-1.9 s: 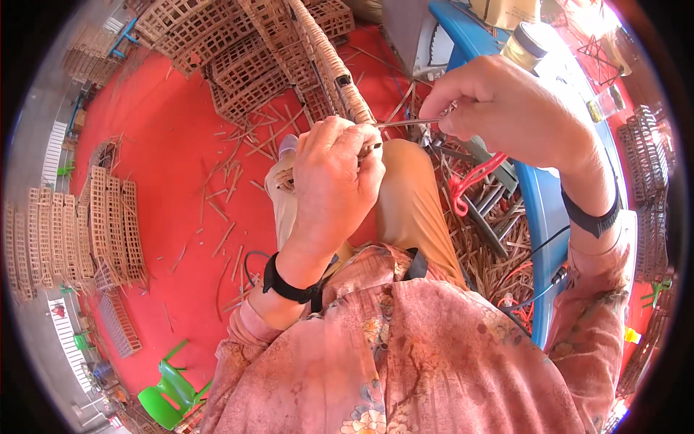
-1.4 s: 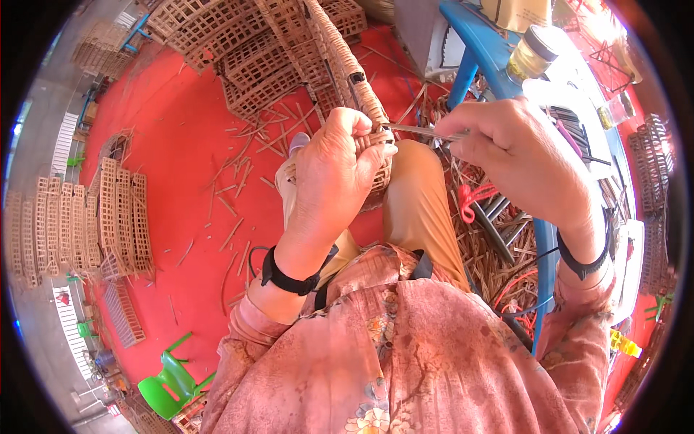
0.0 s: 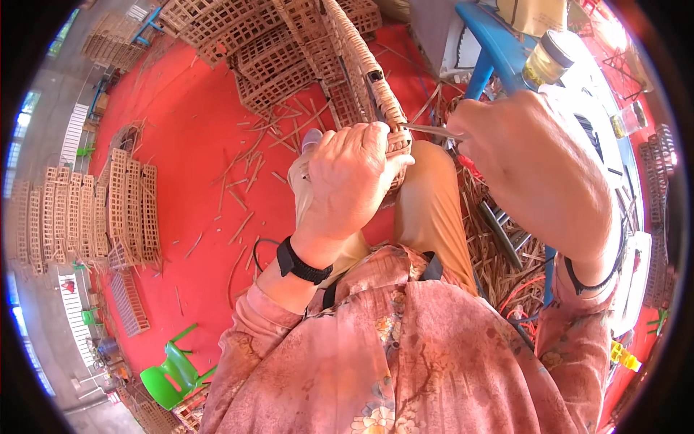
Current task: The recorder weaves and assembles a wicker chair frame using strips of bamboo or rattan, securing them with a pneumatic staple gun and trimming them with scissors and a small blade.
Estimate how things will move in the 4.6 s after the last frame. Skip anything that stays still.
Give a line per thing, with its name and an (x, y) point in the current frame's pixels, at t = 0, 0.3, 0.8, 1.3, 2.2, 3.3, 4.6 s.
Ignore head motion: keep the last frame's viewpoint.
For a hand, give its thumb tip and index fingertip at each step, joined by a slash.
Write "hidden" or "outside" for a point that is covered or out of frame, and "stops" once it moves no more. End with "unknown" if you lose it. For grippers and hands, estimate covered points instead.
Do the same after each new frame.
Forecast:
woven wicker frame: (356, 85) (351, 82) (356, 80) (364, 83) (324, 41) (327, 74) (323, 91)
metal scissors with red ribbon: (438, 131) (469, 149) (554, 158) (596, 220) (587, 212) stops
grey pneumatic staple gun: (610, 265) (610, 265) (610, 265) (610, 265) (612, 247) (538, 204) (333, 137)
left hand: (403, 158)/(385, 143) (398, 156)/(381, 145) (405, 145)/(376, 153) (407, 141)/(372, 147) (308, 207)/(299, 175) (377, 164)/(352, 163) (399, 165)/(361, 158)
right hand: (482, 140)/(480, 136) (516, 181)/(501, 155) (559, 200)/(561, 176) (584, 219)/(598, 213) (595, 256)/(613, 251) (496, 245)/(514, 195) (519, 112)/(522, 137)

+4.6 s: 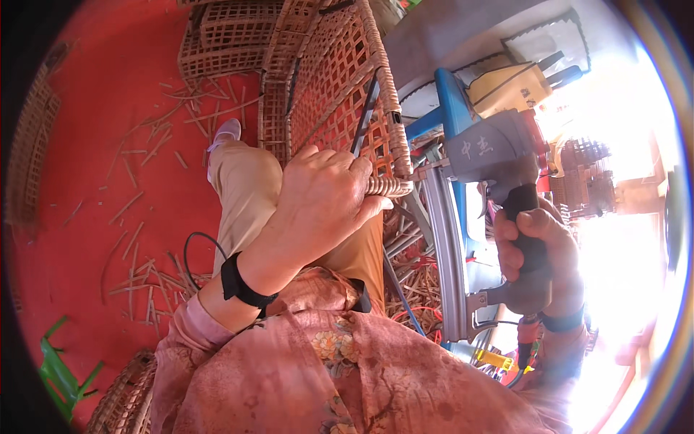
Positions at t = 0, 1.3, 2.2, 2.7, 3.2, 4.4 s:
woven wicker frame: (331, 98) (338, 109) (350, 101) (359, 100) (351, 66) (329, 120)
grey pneumatic staple gun: (493, 212) (479, 224) (514, 273) (500, 289) (486, 287) (486, 287)
left hand: (386, 203)/(355, 185) (386, 202)/(362, 183) (396, 193)/(403, 166) (391, 185)/(393, 167) (393, 196)/(392, 173) (285, 180)/(291, 168)
right hand: (523, 213)/(511, 223) (488, 241)/(471, 227) (528, 283)/(517, 272) (500, 278)/(499, 276) (497, 274)/(513, 267) (339, 201)/(354, 168)

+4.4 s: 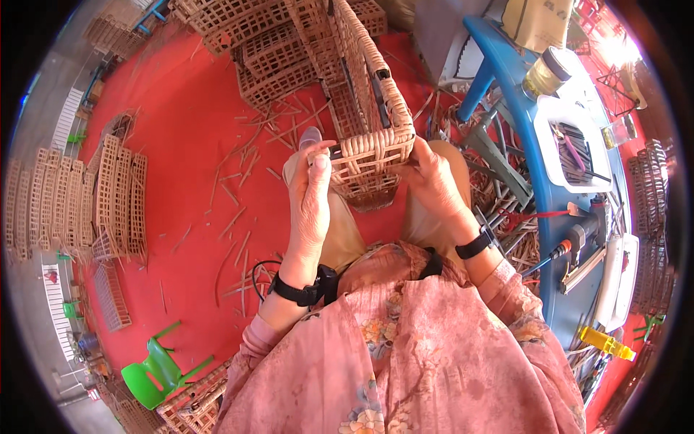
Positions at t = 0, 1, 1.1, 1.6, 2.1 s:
woven wicker frame: (356, 98) (337, 89) (335, 91) (318, 94) (277, 139)
left hand: (316, 155)/(329, 146) (331, 102)/(307, 102) (320, 106)/(298, 104) (262, 160)/(256, 128) (172, 227)/(168, 214)
right hand: (397, 167)/(401, 133) (337, 208)/(339, 157) (335, 209)/(337, 156) (331, 213)/(320, 171) (440, 78)/(439, 70)

